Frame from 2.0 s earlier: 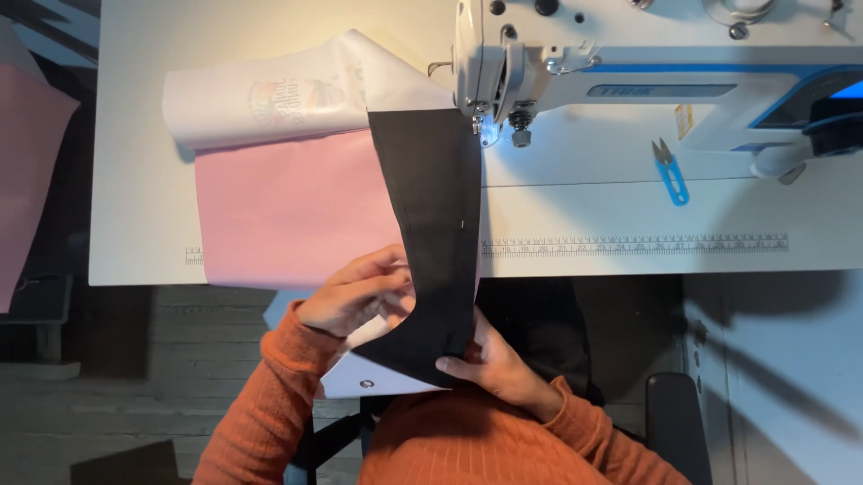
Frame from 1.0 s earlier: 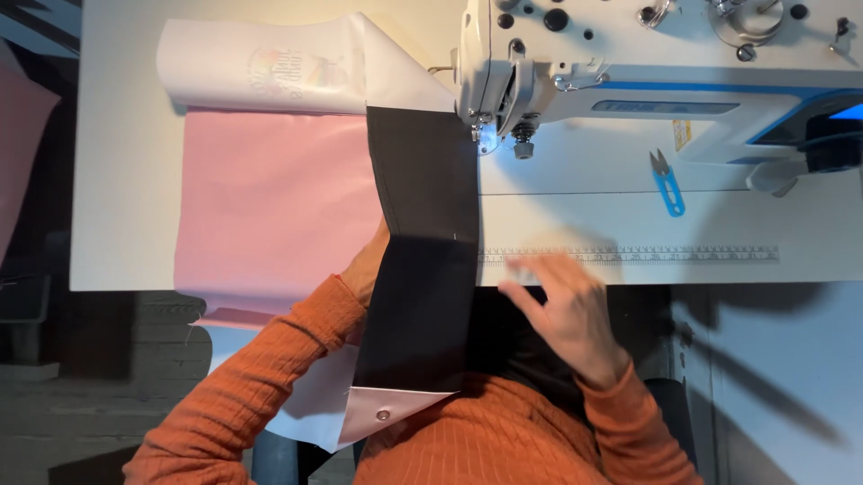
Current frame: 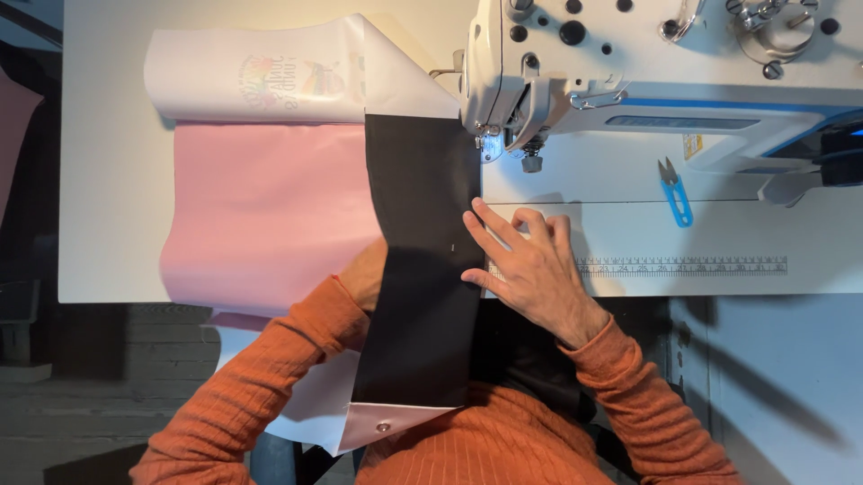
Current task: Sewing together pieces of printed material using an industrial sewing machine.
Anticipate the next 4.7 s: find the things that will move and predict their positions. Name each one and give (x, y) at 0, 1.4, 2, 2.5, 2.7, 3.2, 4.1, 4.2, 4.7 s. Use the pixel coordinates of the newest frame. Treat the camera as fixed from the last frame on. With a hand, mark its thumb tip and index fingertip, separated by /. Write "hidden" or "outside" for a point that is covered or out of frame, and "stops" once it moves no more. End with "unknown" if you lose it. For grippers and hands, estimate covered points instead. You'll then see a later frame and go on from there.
pink, white and black sewn material: (328, 242) (324, 236) (330, 239) (323, 239) (321, 235) (323, 218) (324, 218) (323, 212) (319, 210)
left hand: (434, 278)/(460, 244) (455, 214)/(472, 194) (455, 219)/(474, 184) (431, 230)/(452, 173) (412, 208)/(372, 133) (407, 192)/(413, 175) (455, 215)/(474, 176) stops
right hand: (465, 278)/(472, 217) (463, 280)/(478, 222) (466, 283)/(485, 223) (488, 259)/(479, 226) (479, 263)/(479, 225) (476, 258)/(480, 222) (474, 261)/(477, 224) (474, 258)/(478, 221) (471, 252)/(475, 215)

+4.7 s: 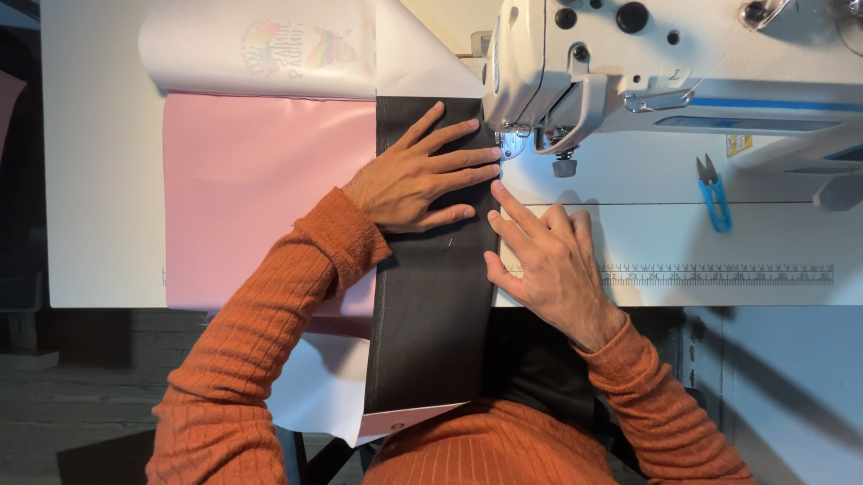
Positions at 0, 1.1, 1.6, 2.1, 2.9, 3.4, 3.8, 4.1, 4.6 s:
pink, white and black sewn material: (328, 216) (331, 188) (333, 193) (335, 193) (338, 190) (337, 173) (337, 171) (346, 173) (344, 185)
left hand: (475, 215)/(497, 168) (479, 175)/(487, 132) (481, 225)/(490, 178) (475, 219)/(493, 173) (474, 211)/(492, 165) (475, 187)/(491, 140) (476, 182)/(490, 137) (401, 187)/(397, 172) (389, 235)/(415, 185)
right hand: (494, 259)/(499, 220) (499, 217)/(505, 177) (489, 244)/(502, 199) (494, 244)/(508, 201) (496, 233)/(512, 188) (491, 213)/(508, 169) (491, 214)/(513, 160) (495, 259)/(525, 207) (487, 289)/(510, 241)

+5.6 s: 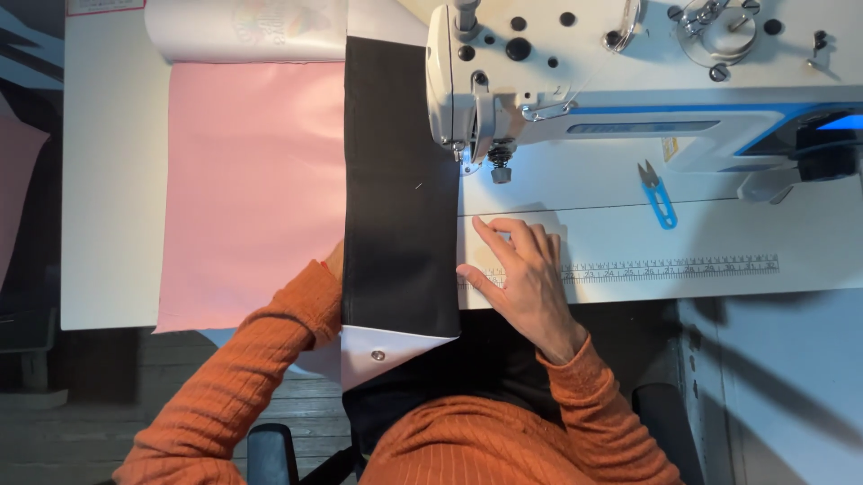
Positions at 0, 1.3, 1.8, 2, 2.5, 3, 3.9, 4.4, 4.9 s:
pink, white and black sewn material: (310, 193) (316, 194) (315, 193) (316, 196) (316, 184) (317, 173) (315, 162) (314, 169) (318, 179)
left hand: (415, 273)/(432, 251) (441, 245)/(460, 191) (447, 246)/(454, 184) (446, 250)/(454, 185) (446, 235)/(454, 178) (447, 219)/(450, 163) (446, 200)/(443, 148) (446, 242)/(460, 201) (372, 240)/(364, 216)
right hand: (458, 274)/(477, 221) (456, 263)/(470, 233) (452, 274)/(461, 217) (453, 280)/(463, 219) (455, 266)/(470, 209) (455, 247)/(469, 188) (459, 230)/(475, 176) (459, 257)/(475, 205) (468, 263)/(474, 233)

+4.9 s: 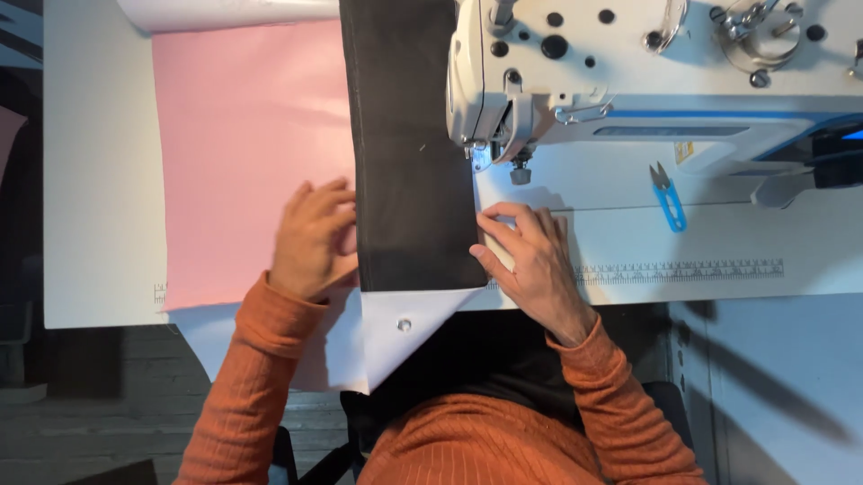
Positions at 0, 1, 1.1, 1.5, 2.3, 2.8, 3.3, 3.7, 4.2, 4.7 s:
pink, white and black sewn material: (317, 168) (316, 150) (321, 151) (302, 156) (311, 154) (311, 152) (311, 148) (310, 143) (306, 129) (305, 114)
left hand: (374, 232)/(365, 207) (403, 228)/(417, 204) (399, 228)/(413, 205) (374, 218)/(391, 198) (458, 265)/(461, 187) (457, 267)/(465, 191) (451, 261)/(466, 185) (450, 246)/(462, 176) (450, 223)/(458, 161) (450, 201)/(458, 140)
right hand: (473, 256)/(480, 225) (459, 261)/(474, 201) (461, 262)/(474, 203) (458, 265)/(470, 217) (469, 271)/(477, 221) (473, 267)/(474, 228) (473, 261)/(478, 221) (475, 250)/(478, 208) (475, 232)/(481, 192) (473, 213)/(479, 171)

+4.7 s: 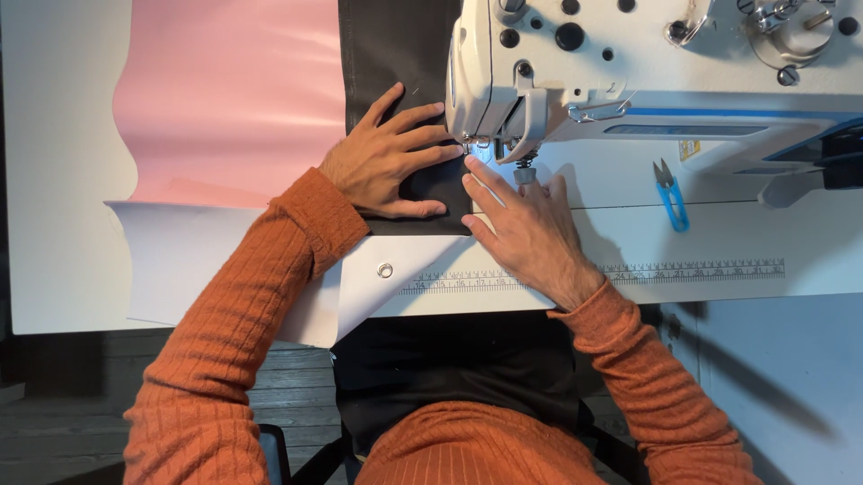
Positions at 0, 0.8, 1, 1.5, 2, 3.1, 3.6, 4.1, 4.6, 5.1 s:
pink, white and black sewn material: (290, 121) (292, 124) (292, 129) (295, 124) (292, 123) (303, 116) (300, 107) (300, 101) (303, 104) (299, 97)
left hand: (445, 214)/(453, 148) (439, 223)/(455, 197) (440, 228)/(455, 205) (440, 227)/(450, 203) (438, 227)/(460, 195) (456, 239)/(468, 207) (459, 231)/(463, 203) (454, 230)/(463, 198) (453, 214)/(460, 185) (455, 201)/(464, 178)
right hand: (469, 227)/(475, 182) (464, 253)/(472, 203) (466, 261)/(472, 214) (471, 257)/(475, 212) (469, 262)/(475, 213) (475, 251)/(477, 192) (479, 249)/(478, 206) (478, 250)/(481, 204) (477, 242)/(482, 194) (526, 246)/(534, 204)

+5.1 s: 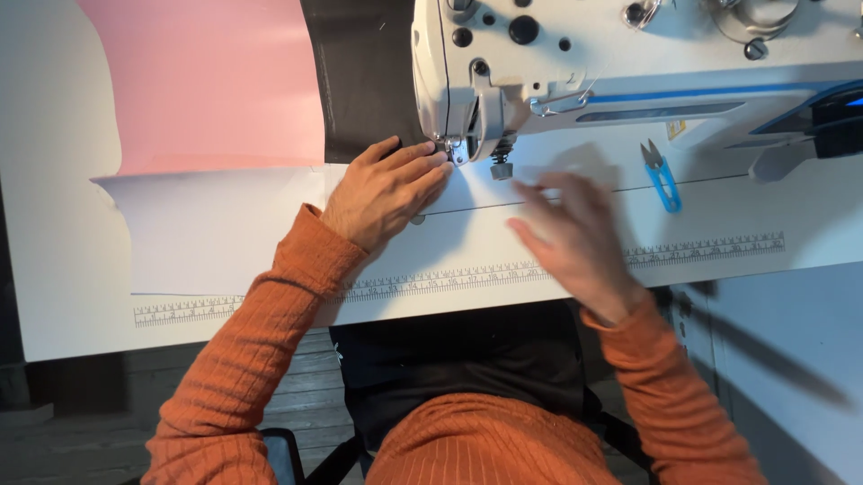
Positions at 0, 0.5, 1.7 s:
pink, white and black sewn material: (274, 100) (275, 92) (271, 70)
left hand: (437, 190)/(446, 167) (438, 178)/(442, 157) (437, 172)/(442, 152)
right hand: (512, 230)/(516, 186) (697, 210)/(763, 173) (616, 205)/(625, 188)

